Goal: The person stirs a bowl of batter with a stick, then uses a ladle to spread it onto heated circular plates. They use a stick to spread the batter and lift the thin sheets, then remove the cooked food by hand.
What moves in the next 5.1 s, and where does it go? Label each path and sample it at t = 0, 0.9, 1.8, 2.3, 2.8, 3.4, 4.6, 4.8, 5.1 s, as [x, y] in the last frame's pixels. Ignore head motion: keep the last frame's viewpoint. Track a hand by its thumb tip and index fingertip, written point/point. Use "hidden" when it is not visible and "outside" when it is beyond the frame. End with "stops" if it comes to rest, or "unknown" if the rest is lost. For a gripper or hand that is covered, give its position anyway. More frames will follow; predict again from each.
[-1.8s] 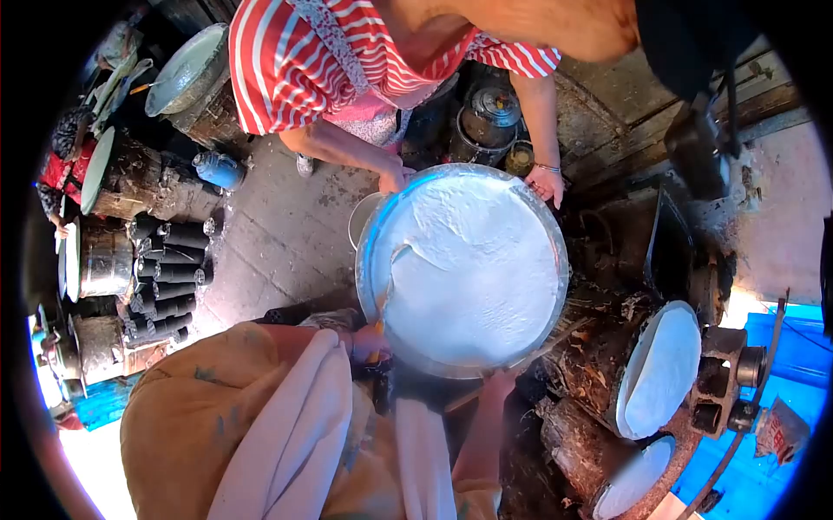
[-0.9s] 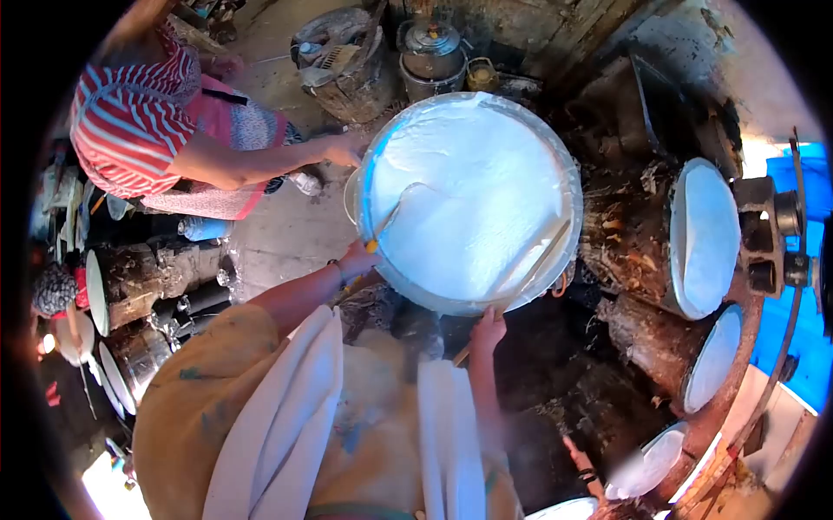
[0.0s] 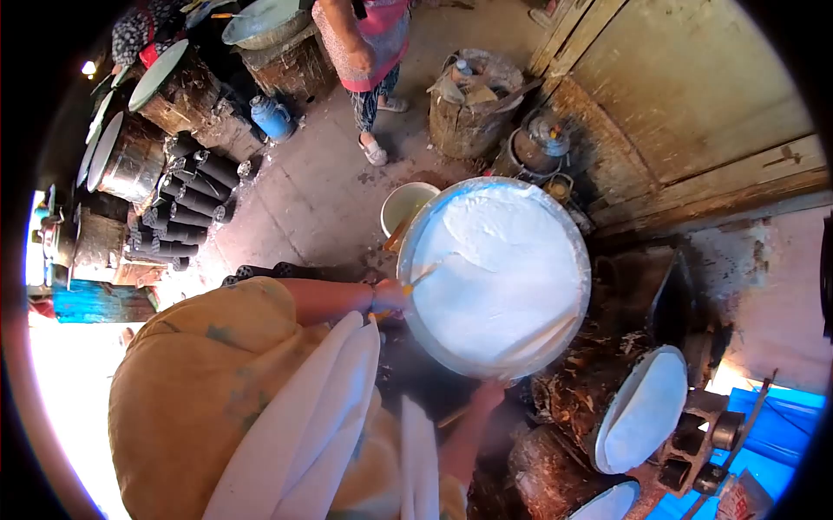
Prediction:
metal ladle with yellow handle: [420, 278] [433, 294] [433, 290] [433, 288] [437, 315] hidden [434, 295] [438, 291] [433, 287]
long wooden spreading stick: [523, 351] [448, 287] [440, 303] [454, 282] [454, 309] [488, 345] [452, 290] stops
yellow plastic scraper: [407, 216] [407, 216] [407, 216] [407, 216] [407, 216] [419, 235] [444, 140] [481, 124] [562, 186]
left hand: [409, 309]/[406, 310] [474, 165]/[474, 171] [510, 243]/[526, 240] [531, 157]/[530, 175] [429, 170]/[427, 174] [400, 221]/[398, 221] [444, 134]/[444, 140] [485, 122]/[490, 125] [561, 187]/[561, 184]
right hand: [488, 378]/[488, 383] [470, 309]/[460, 321] [403, 306]/[399, 323] [398, 300]/[392, 310] [389, 330]/[391, 337] [386, 329]/[390, 343] [394, 307]/[392, 318] stops

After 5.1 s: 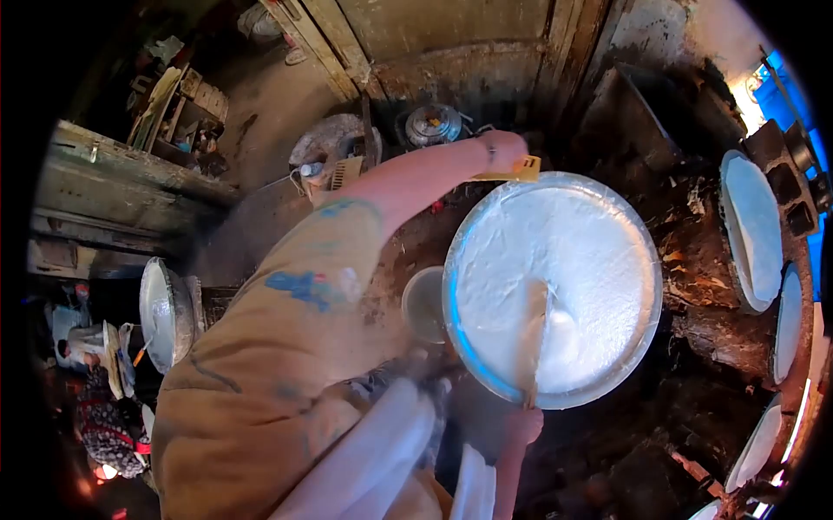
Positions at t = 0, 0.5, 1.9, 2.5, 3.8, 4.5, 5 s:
metal ladle with yellow handle: [526, 360] [530, 366] [552, 426] [528, 428] [569, 380] [587, 375] [576, 337]
long wooden spreading stick: [534, 343] [538, 347] [570, 399] [555, 396] [598, 384] [603, 370] [586, 338]
yellow plastic scraper: [510, 169] [460, 229] [429, 314] hidden hidden hidden hidden
thin round cooked sheet: [755, 227] [755, 227] [755, 227] [755, 227] [752, 229] [802, 256] [768, 438]
left hand: [511, 172]/[506, 167] [482, 229]/[483, 222] [431, 309]/[433, 300] [468, 362]/[465, 362] [576, 383]/[576, 383] [598, 362]/[593, 365] [578, 329]/[577, 332]
right hand: [518, 409]/[523, 414] [519, 411]/[524, 413] [537, 445]/[546, 450] [522, 442]/[520, 449] [760, 269]/[763, 268] unknown

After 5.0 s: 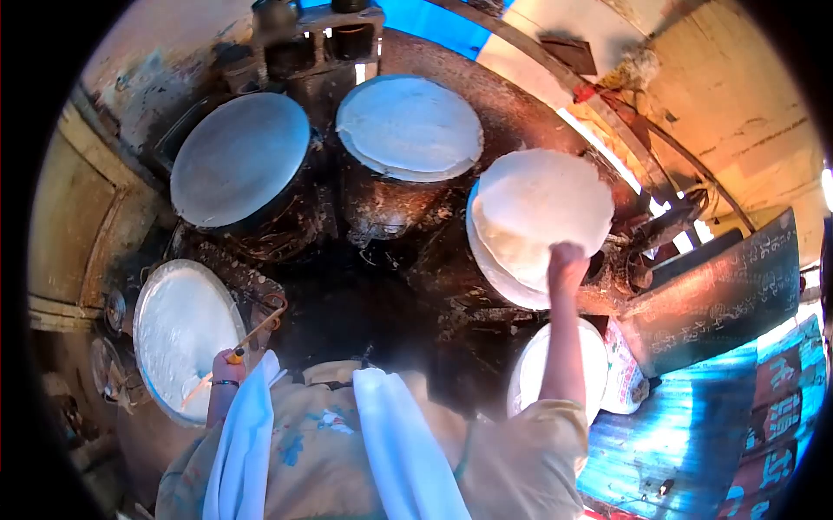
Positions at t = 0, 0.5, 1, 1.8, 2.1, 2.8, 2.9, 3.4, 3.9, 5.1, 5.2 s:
metal ladle with yellow handle: [232, 356] [229, 335] hidden hidden hidden hidden hidden [257, 339] [217, 389] [211, 359] [223, 364]
long wooden spreading stick: [241, 348] [248, 313] [268, 322] [301, 336] [303, 339] [277, 333] [273, 331] [288, 338] hidden [236, 358] [246, 354]
thin round cooked sheet: [544, 212] [540, 222] [560, 338] [522, 518] outside [506, 514] outside outside hidden hidden hidden
thin round cooked sheet: [518, 264] [530, 233] [546, 342] [510, 515] [524, 518] [500, 511] outside outside hidden hidden hidden
thin round cooked sheet: hidden [551, 503] [551, 503] [551, 503] outside outside outside outside hidden hidden hidden
left hand: [229, 350]/[226, 354] [240, 343]/[238, 343] [279, 320]/[277, 319] [291, 343]/[288, 342] [279, 350]/[275, 349] [244, 352]/[242, 353] [247, 346]/[245, 347] [252, 346]/[250, 347] [236, 387]/[237, 389] [223, 375]/[222, 370] [243, 383]/[245, 381]
right hand: [556, 247]/[553, 251] [560, 272]/[553, 282] [571, 386]/[569, 388] outside outside outside outside outside [399, 475]/[405, 468] [253, 388]/[251, 371] [266, 380]/[262, 365]

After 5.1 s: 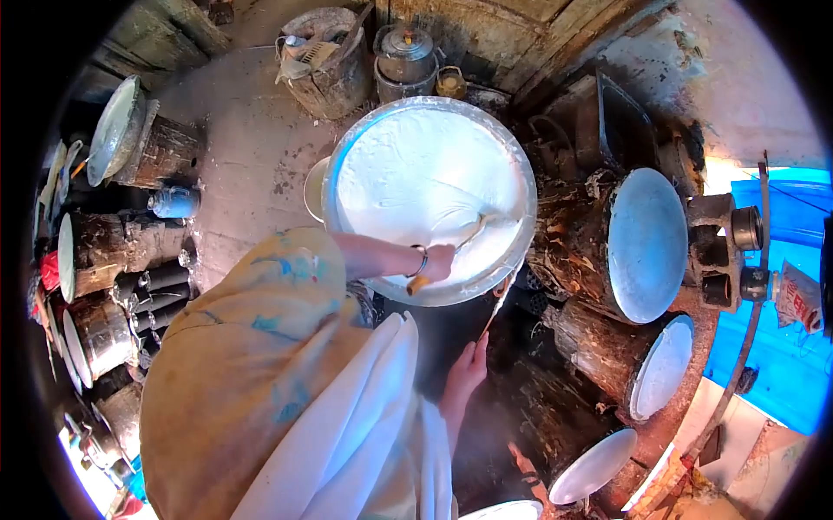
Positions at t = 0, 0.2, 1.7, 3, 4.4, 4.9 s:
metal ladle with yellow handle: [456, 247] [462, 273] [409, 183] [675, 281] [621, 228] [635, 220]
long wooden spreading stick: [495, 312] [484, 303] [561, 202] [656, 313] [655, 266] [667, 278]
left hand: [445, 271]/[446, 263] [455, 310]/[452, 307] [388, 256]/[411, 229] [658, 286]/[676, 282] [608, 269]/[604, 244] [623, 270]/[622, 244]
right hand: [473, 344]/[487, 333] [467, 335]/[479, 324] [514, 297]/[523, 273] [629, 332]/[630, 330] [645, 289]/[644, 286] [663, 319]/[662, 317]

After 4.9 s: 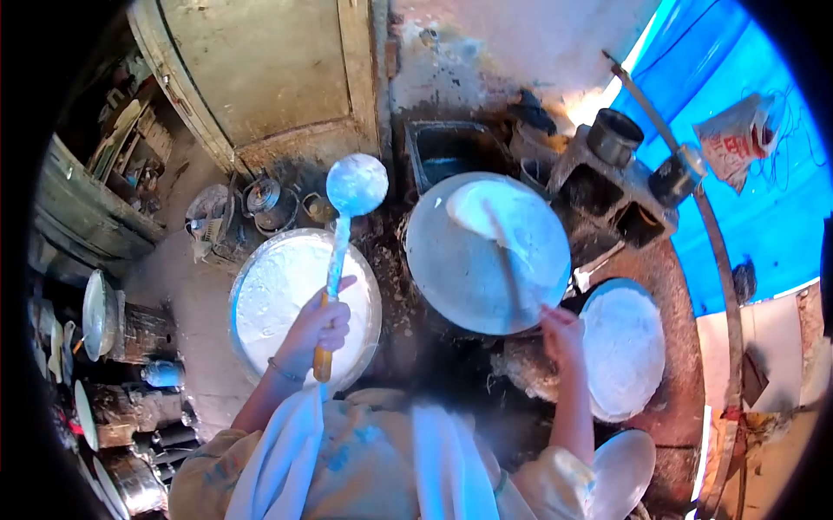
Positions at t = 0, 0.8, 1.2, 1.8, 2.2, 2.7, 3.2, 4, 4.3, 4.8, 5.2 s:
metal ladle with yellow handle: [338, 257] [341, 257] [336, 265] [329, 281] [322, 297] [262, 326] [261, 321] [300, 308] [310, 309] [341, 296] [447, 277]
long wooden spreading stick: [515, 266] [535, 239] [516, 234] [484, 268] [473, 269] [406, 294] [425, 307] [544, 308] [478, 326] [488, 313] [483, 320]
left hand: [344, 306]/[354, 283] [353, 317]/[354, 283] [351, 319]/[353, 287] [344, 333]/[346, 299] [334, 339]/[338, 311] [274, 360]/[280, 335] [270, 355]/[277, 331] [303, 342]/[314, 318] [312, 344]/[325, 321] [325, 350]/[350, 319] [441, 325]/[450, 306]
right hand: [542, 310]/[541, 308] [553, 278]/[552, 283] [542, 270]/[540, 272] [540, 304]/[535, 304] [509, 309]/[507, 307] [403, 299]/[399, 303] [419, 322]/[417, 320] [540, 322]/[542, 315] [470, 333]/[462, 330] [484, 335]/[484, 325] [485, 367]/[484, 352]

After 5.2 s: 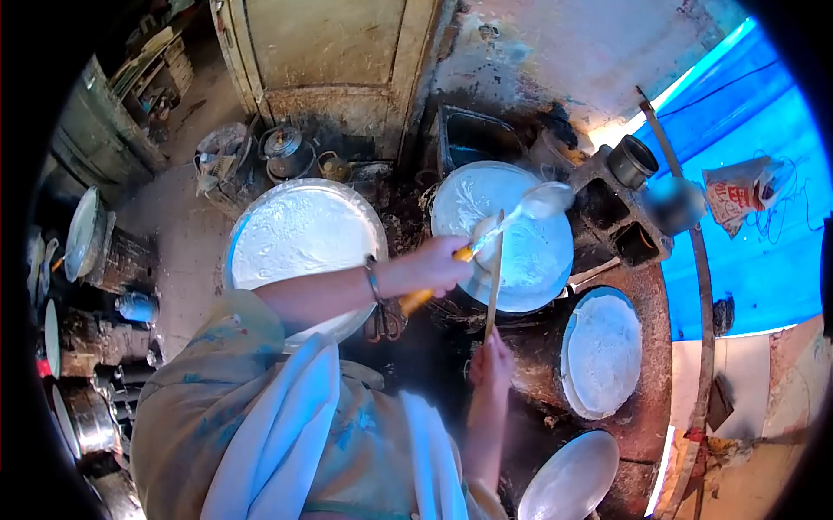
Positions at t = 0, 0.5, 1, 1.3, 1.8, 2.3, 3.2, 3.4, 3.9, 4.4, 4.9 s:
metal ladle with yellow handle: [484, 238] [438, 249] [436, 231] [380, 226] [320, 256] [388, 284] [507, 357] [516, 398] [509, 438] [502, 466] [527, 408]
long wooden spreading stick: [493, 292] [487, 286] [462, 265] [460, 262] [435, 237] [593, 323] outside outside outside [178, 430] hidden
thin round cooked sheet: [603, 354] [603, 354] [603, 354] [603, 354] [603, 354] [603, 354] [593, 482] outside outside [238, 480] hidden
left hand: [472, 280]/[479, 267] [435, 271]/[442, 272] [434, 248]/[446, 245] [372, 249]/[392, 242] [305, 285]/[323, 278] [366, 309]/[385, 304] [484, 380]/[494, 378] [491, 401]/[501, 411] [499, 423]/[500, 440] [503, 449]/[498, 469] [521, 404]/[522, 413]
right hand: [489, 337]/[488, 324] [471, 302]/[474, 287] [459, 289]/[453, 279] [473, 308]/[476, 291] [432, 281]/[445, 268] [569, 358]/[586, 361] outside outside outside [198, 434]/[200, 430] outside

